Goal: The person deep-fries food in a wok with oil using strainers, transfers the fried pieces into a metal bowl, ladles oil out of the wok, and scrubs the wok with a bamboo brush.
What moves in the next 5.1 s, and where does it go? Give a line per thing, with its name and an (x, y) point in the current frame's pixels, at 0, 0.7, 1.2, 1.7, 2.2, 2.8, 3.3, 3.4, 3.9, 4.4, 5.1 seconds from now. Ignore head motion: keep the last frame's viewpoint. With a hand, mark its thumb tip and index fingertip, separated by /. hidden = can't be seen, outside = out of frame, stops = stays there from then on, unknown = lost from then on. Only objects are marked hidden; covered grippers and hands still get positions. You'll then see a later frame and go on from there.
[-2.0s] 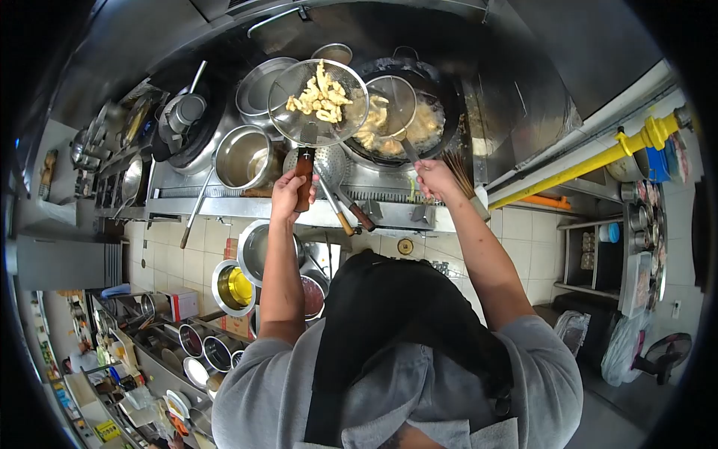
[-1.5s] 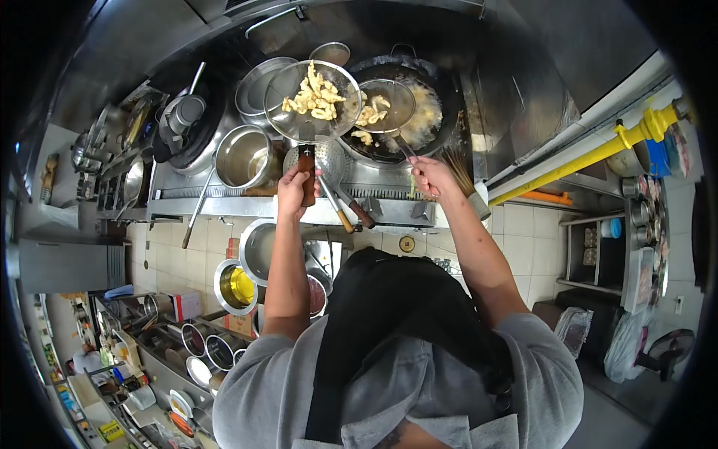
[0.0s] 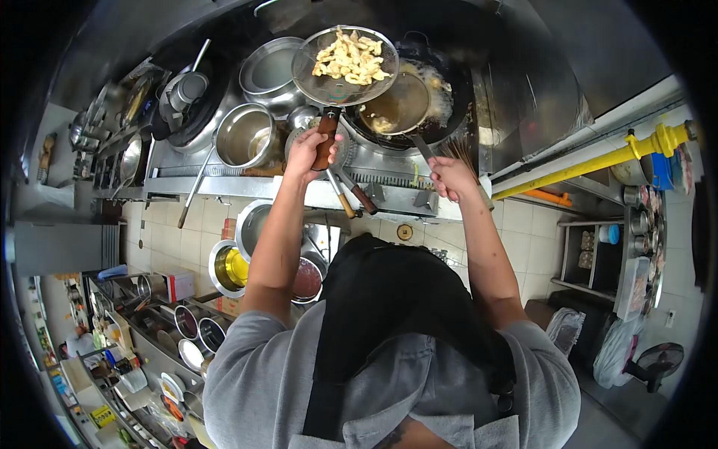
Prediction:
large wire strainer with wooden handle: (343, 71) (338, 96) (343, 81) (350, 88) (341, 106) (318, 130) (314, 131) (314, 128) (306, 127) (293, 125) (301, 116)
fine mesh skimmer with metal handle: (397, 106) (385, 34) (443, 62) (448, 77) (403, 105) (497, 70) (453, 76) (450, 92) (424, 84) (431, 89) (459, 64)
batch of pale golden fried strips: (351, 58) (345, 84) (352, 72) (352, 79) (345, 93) (321, 119) (317, 121) (318, 118) (310, 116) (295, 114) (304, 104)
left hand: (325, 136)/(335, 128) (335, 163)/(340, 155) (335, 150)/(340, 141) (344, 156)/(350, 148) (342, 188)/(347, 177) (319, 217)/(325, 209) (308, 213)/(314, 206) (305, 210)/(312, 203) (297, 211)/(303, 204) (290, 211)/(297, 203) (305, 202)/(311, 194)
right hand: (432, 165)/(431, 168) (447, 129)/(444, 120) (473, 130)/(473, 122) (488, 155)/(482, 150) (446, 162)/(441, 158) (504, 140)/(505, 133) (476, 148)/(476, 142) (463, 158)/(460, 156) (457, 160)/(453, 156) (449, 151)/(447, 149) (489, 149)/(485, 141)

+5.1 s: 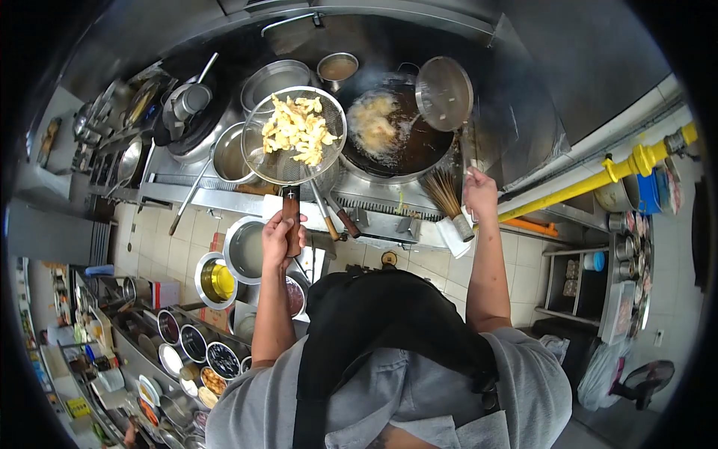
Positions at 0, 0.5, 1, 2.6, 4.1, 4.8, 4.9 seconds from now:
large wire strainer with wooden handle: (294, 139) (254, 135) (228, 150) (211, 172) (230, 129) (225, 118) (218, 127)
fine mesh skimmer with metal handle: (444, 97) (454, 76) (240, 164) (220, 191) hidden (228, 172) (225, 179)
batch of pale golden fried strips: (297, 128) (253, 126) (224, 143) (201, 174) (206, 160) (203, 440) outside
steel mixing bowl: hidden outside outside outside (198, 166) (203, 442) outside
left hand: (291, 220)/(297, 212) (272, 199)/(277, 191) (248, 181)/(253, 180) outside (217, 183)/(214, 180) (223, 447)/(226, 448) outside
right hand: (468, 178)/(466, 171) (456, 166)/(458, 155) (279, 184)/(276, 190) (249, 183)/(254, 186) (256, 100)/(250, 84) (274, 149)/(276, 155) (265, 159)/(262, 160)

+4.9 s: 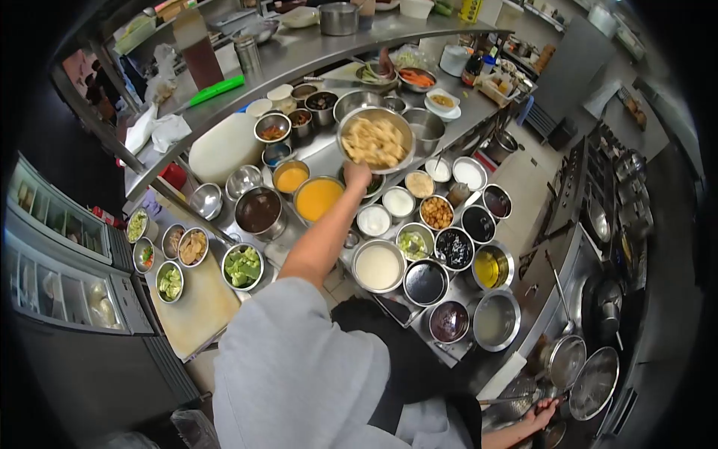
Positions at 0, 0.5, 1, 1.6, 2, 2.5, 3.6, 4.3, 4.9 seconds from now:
large wire strainer with wooden handle: (593, 384) (587, 378) (579, 377) (601, 360) (568, 360) (580, 384) outside (566, 434) (588, 362)
fine mesh skimmer with metal handle: (567, 365) (564, 363) (563, 366) (568, 371) (586, 389) outside outside outside (575, 393)
batch of pale golden fried strips: (375, 140) (320, 142) (329, 147) stops
batch of browned fried chunks: outside outside outside outside outside outside outside outside (577, 385)
steel mixing bowl: (376, 140) (320, 141) (329, 145) stops
left hand: (364, 160)/(356, 161) (334, 153)/(328, 157) (454, 245)/(456, 245) (569, 377)/(567, 374) (546, 358)/(544, 353) (538, 400)/(541, 393) (514, 448)/(515, 443) (547, 415)/(552, 414) (561, 357)/(565, 352)
right hand: (558, 402)/(557, 396) (549, 400)/(548, 398) (554, 387)/(547, 386) (545, 394)/(535, 387) (527, 409)/(531, 402) outside outside outside (539, 414)/(539, 411)

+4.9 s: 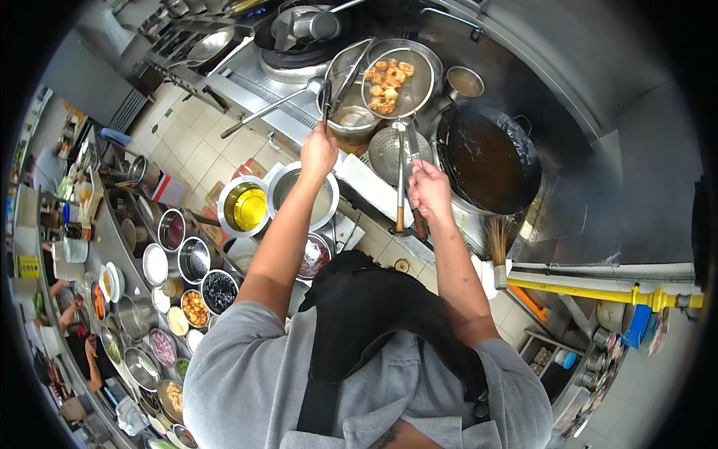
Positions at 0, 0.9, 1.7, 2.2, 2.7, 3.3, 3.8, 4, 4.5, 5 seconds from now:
large wire strainer with wooden handle: (347, 79) (346, 105) (353, 100) stops
fine mesh skimmer with metal handle: (398, 86) (359, 87) stops
long steel ladle with wooden grip: (401, 171) (401, 171) (403, 156) (449, 126) (511, 158) (529, 189) (508, 193) (510, 191) (499, 177) (435, 121)
crumpled white cloth: (277, 432) (277, 432) (277, 432) (277, 432) (264, 420) (326, 350) (376, 297) (377, 284) (352, 257) (325, 249)
left hand: (330, 137)/(325, 129) (322, 143)/(331, 143) (343, 295)/(347, 293) (293, 395)/(303, 394) (262, 412)/(267, 410) (329, 345)/(324, 337) (378, 295)/(381, 288) (380, 280)/(384, 274) (352, 257)/(355, 255) (330, 248)/(334, 243)
right hand: (416, 168)/(412, 163) (366, 158)/(357, 161) (397, 180)/(400, 185) (438, 168)/(448, 182) (494, 192)/(497, 207) (521, 228)/(523, 231) (515, 214)/(509, 222) (519, 213)/(513, 220) (511, 197)/(503, 206) (453, 140)/(442, 150)

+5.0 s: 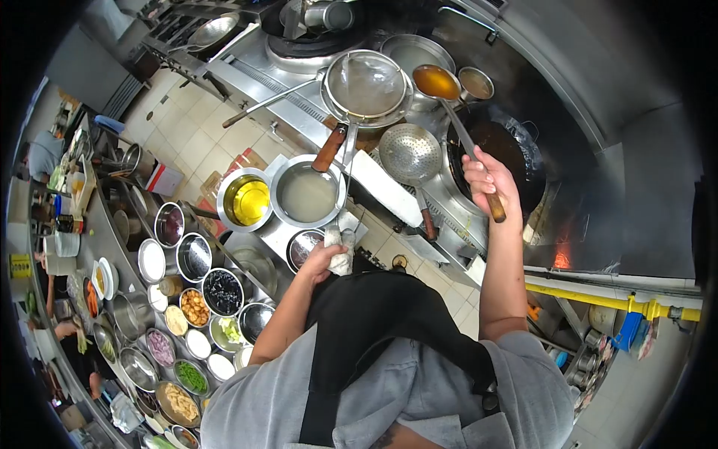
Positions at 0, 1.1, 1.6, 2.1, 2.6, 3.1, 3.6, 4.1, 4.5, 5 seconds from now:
long steel ladle with wooden grip: (458, 126) (526, 221) (509, 216) (493, 170) (426, 118) (500, 150) (513, 218) (504, 200) (479, 151) (431, 110)
crumpled white cloth: (339, 250) (378, 264) (385, 268) (349, 260) (344, 258) (366, 261) (393, 264) (375, 261) (354, 260) (354, 262)
left hand: (344, 249)/(346, 243) (376, 259)/(378, 259) (384, 263)/(386, 262) (351, 256)/(354, 253) (346, 253)/(347, 247) (366, 256)/(367, 254) (389, 261)/(388, 262) (375, 256)/(375, 254) (357, 255)/(357, 250) (359, 257)/(358, 251)
right hand: (479, 148)/(469, 158) (516, 249)/(513, 258) (511, 236)/(505, 245) (509, 194)/(499, 204) (434, 140)/(430, 155) (492, 204)/(494, 210) (509, 242)/(504, 251) (514, 226)/(506, 234) (502, 177)/(492, 187) (434, 150)/(441, 157)

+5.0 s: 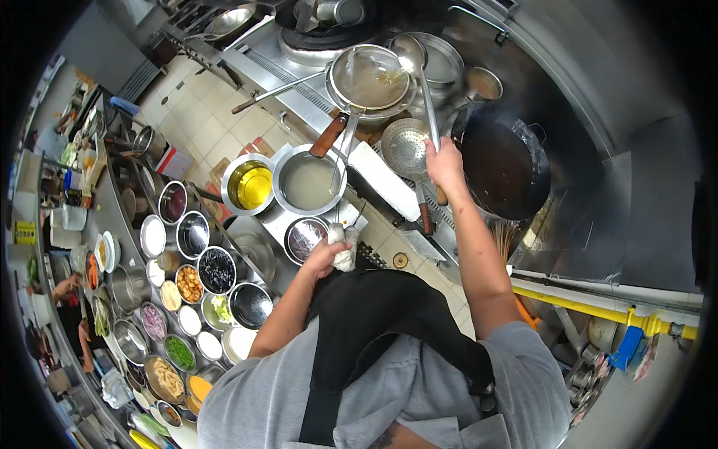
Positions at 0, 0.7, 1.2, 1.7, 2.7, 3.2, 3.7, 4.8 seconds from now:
long steel ladle with wooden grip: (427, 101) (520, 215) (507, 206) (501, 177) (473, 122) (522, 218) (513, 204) (445, 106)
crumpled white cloth: (343, 248) (380, 250) (373, 248) (355, 243) (329, 198) (297, 199) (352, 253) (345, 237)
left hand: (349, 244)/(350, 238) (388, 247)/(387, 246) (381, 241)/(379, 242) (361, 237)/(362, 236) (341, 205)/(336, 190) (302, 190)/(300, 184) (352, 239)/(355, 239) (347, 233)/(349, 231)
right hand: (428, 140)/(436, 148) (508, 239)/(505, 247) (511, 227)/(503, 233) (515, 203)/(506, 212) (473, 169)/(470, 184) (512, 242)/(507, 251) (517, 224)/(509, 231) (442, 154)/(448, 165)

